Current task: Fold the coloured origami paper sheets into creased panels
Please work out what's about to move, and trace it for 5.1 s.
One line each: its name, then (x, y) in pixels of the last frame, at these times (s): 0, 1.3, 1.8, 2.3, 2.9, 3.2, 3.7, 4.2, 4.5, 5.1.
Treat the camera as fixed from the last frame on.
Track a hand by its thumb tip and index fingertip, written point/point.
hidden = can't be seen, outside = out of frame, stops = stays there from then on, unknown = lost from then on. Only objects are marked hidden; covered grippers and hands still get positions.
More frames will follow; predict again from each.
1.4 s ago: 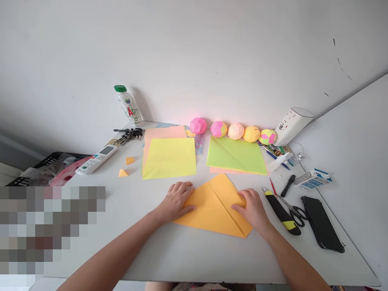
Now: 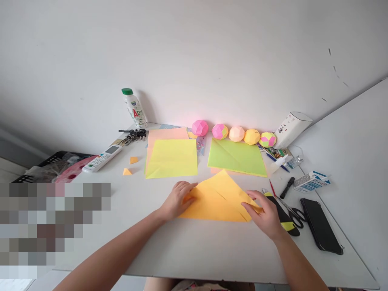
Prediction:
orange origami paper sheet: (218, 199) (205, 204) (204, 202) (201, 198) (201, 197) stops
left hand: (194, 197)/(199, 185) (190, 224)/(184, 237) (186, 211)/(187, 212) (184, 214)/(188, 208) (214, 273)/(205, 232) (211, 266)/(203, 231) (210, 266)/(203, 230) (211, 267)/(204, 230) (211, 266)/(204, 230) (211, 261)/(203, 229)
right hand: (246, 203)/(245, 194) (233, 209)/(234, 213) (229, 206)/(227, 209) (209, 210)/(198, 208) (209, 209)/(194, 208) stops

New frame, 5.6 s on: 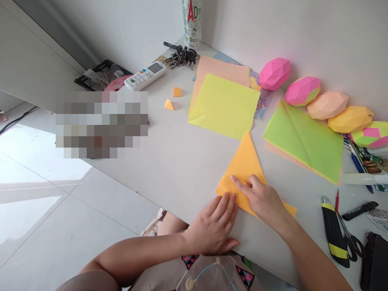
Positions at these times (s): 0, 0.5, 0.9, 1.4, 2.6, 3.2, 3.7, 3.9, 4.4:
orange origami paper sheet: (246, 172) (246, 172) (246, 172) (246, 172) (246, 171) (249, 172) (248, 181) (251, 187) (249, 187)
left hand: (240, 245)/(237, 205) (241, 246)/(238, 205) (242, 246)/(237, 205) (242, 245)/(237, 205) (240, 242)/(236, 204) (220, 194)/(228, 195) (220, 192)/(226, 196) (229, 192)/(226, 197) (248, 207)/(236, 182)
right hand: (252, 188)/(234, 178) (252, 188)/(233, 178) (252, 188)/(233, 178) (252, 188)/(234, 178) (250, 188)/(233, 177) (252, 190)/(231, 177) (257, 190)/(248, 178) (286, 207)/(280, 193) (284, 223)/(283, 205)

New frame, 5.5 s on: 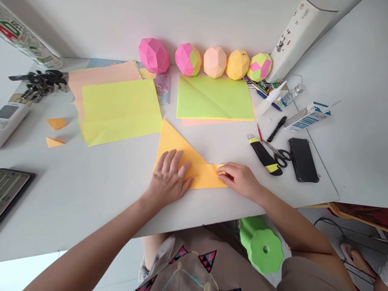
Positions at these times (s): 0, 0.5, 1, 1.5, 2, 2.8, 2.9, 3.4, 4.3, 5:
orange origami paper sheet: (184, 161) (179, 160) (186, 163) (200, 162) (193, 170) (200, 155) (195, 155) (185, 152) (195, 178) (193, 180)
left hand: (192, 175)/(188, 165) (198, 177)/(206, 173) (192, 189)/(187, 154) (154, 175)/(147, 152) (110, 181)/(137, 180) (152, 173)/(148, 143) (147, 169)/(143, 146) (140, 189)/(136, 190) (151, 204)/(171, 201) (175, 161)/(178, 147)
right hand: (221, 174)/(217, 175) (223, 179)/(222, 176) (227, 180)/(225, 181) (258, 162)/(252, 156) (259, 136)/(254, 131) (262, 134)/(255, 131) (271, 132)/(256, 123) (235, 167)/(212, 132) (230, 148)/(211, 146) (185, 174)/(172, 158)

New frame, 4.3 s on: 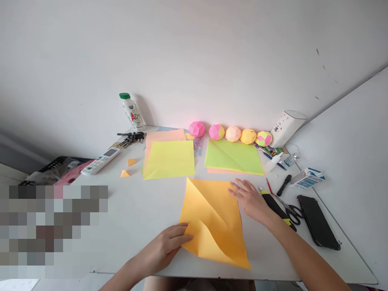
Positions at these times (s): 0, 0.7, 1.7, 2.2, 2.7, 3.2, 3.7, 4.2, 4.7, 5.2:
orange origami paper sheet: (213, 220) (210, 223) (207, 207) (207, 204) (207, 204) (206, 203) stops
left hand: (176, 239)/(194, 239) (199, 202)/(201, 190) (182, 191)/(187, 186) (216, 253)/(224, 230) (219, 264)/(228, 233) (219, 249)/(226, 231) (221, 229)/(233, 226) (222, 230)/(232, 225) (226, 232)/(230, 228) (228, 233)/(229, 227)
right hand: (242, 197)/(227, 193) (204, 216)/(196, 199) (227, 222)/(228, 226) (224, 222)/(220, 215) (235, 219)/(234, 212) (240, 227)/(237, 228) (240, 226)/(236, 222) (240, 226)/(236, 220) (240, 228)/(236, 224) (243, 234)/(241, 230)

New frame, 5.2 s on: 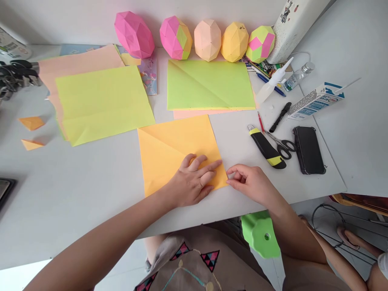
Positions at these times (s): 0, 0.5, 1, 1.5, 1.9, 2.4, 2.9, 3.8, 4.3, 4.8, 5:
left hand: (211, 184)/(213, 177) (213, 186)/(213, 177) (214, 188)/(215, 176) (213, 187)/(214, 176) (213, 186)/(213, 176) (213, 186)/(213, 175) (214, 186)/(214, 175) (213, 186)/(221, 169) stops
right hand: (229, 181)/(227, 178) (232, 182)/(230, 184) (221, 181)/(229, 165) (236, 182)/(233, 170) (234, 181)/(233, 176) (229, 180)/(232, 183) (229, 178)/(231, 184) (238, 181)/(236, 180) (223, 185)/(231, 172) (239, 182)/(235, 174) (238, 178)/(232, 172)

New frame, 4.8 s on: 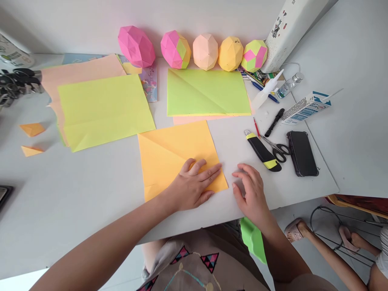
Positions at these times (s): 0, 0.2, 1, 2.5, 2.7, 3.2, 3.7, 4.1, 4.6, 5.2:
left hand: (212, 190)/(221, 172) (213, 189)/(219, 171) (189, 235)/(178, 192) (163, 199)/(157, 181) (149, 207)/(153, 187) (149, 209)/(153, 187) (148, 210)/(153, 187) (146, 210)/(154, 187) (141, 210)/(155, 187) (146, 212)/(153, 186)
right hand: (237, 184)/(233, 177) (236, 181)/(229, 175) (181, 190)/(167, 181) (197, 183)/(173, 175) (211, 177)/(188, 171) (170, 220)/(160, 211) (193, 208)/(187, 201) (222, 194)/(214, 192) (227, 192)/(220, 189) (161, 220)/(155, 212)

